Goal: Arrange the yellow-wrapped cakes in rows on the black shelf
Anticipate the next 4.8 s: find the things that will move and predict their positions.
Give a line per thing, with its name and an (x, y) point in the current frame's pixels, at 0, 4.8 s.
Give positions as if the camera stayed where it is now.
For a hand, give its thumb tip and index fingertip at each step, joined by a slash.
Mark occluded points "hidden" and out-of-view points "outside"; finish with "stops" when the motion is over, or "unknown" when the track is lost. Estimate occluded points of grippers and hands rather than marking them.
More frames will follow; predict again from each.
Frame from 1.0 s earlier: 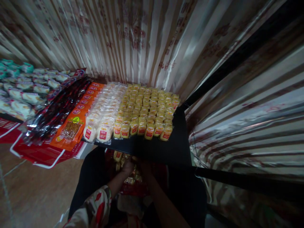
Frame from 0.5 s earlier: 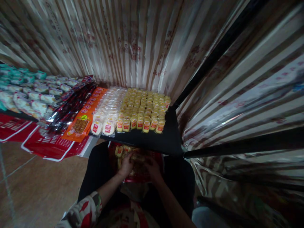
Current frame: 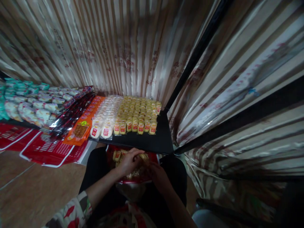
yellow-wrapped cake: (144, 158) (159, 111)
right hand: (147, 167)/(146, 164) (120, 151)/(121, 149)

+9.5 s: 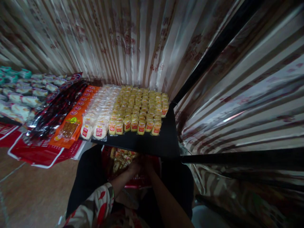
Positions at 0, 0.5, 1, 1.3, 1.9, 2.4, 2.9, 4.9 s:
yellow-wrapped cake: hidden hidden hidden (142, 160) (173, 127) (171, 113) (165, 114) (163, 115)
right hand: (141, 158)/(139, 159) (138, 156)/(140, 153) (144, 158)/(143, 156) (144, 165)/(144, 158) (177, 132)/(178, 124) (173, 115)/(174, 111) (166, 116)/(169, 110) (139, 166)/(136, 162)

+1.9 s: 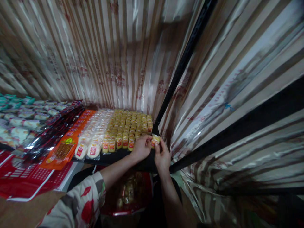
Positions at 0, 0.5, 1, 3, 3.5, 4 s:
yellow-wrapped cake: (155, 141) (154, 130) (150, 131) stops
left hand: (149, 143)/(152, 137) (151, 129)/(155, 125) (148, 130)/(151, 128) (124, 191)/(128, 190) (127, 191)/(130, 188) (128, 184)/(131, 183)
right hand: (157, 144)/(158, 137) (156, 132)/(156, 128) (151, 133)/(153, 128) (131, 187)/(128, 184) (132, 188)/(129, 180) unknown

